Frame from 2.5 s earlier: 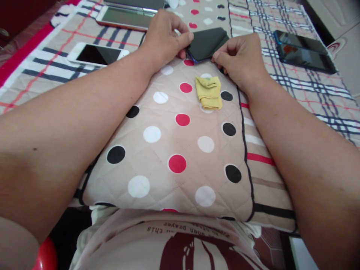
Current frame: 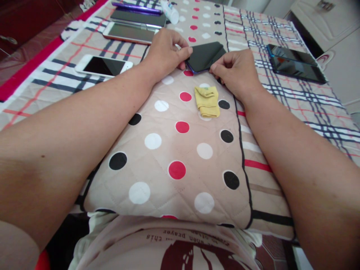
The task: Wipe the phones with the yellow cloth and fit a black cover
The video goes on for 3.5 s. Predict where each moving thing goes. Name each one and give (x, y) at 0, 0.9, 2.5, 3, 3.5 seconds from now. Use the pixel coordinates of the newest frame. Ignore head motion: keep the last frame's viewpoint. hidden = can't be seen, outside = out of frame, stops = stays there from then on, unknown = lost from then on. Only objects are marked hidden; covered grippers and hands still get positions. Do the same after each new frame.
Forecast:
black smartphone with blue edge: (205, 57) (204, 57) hidden (201, 63) (203, 58)

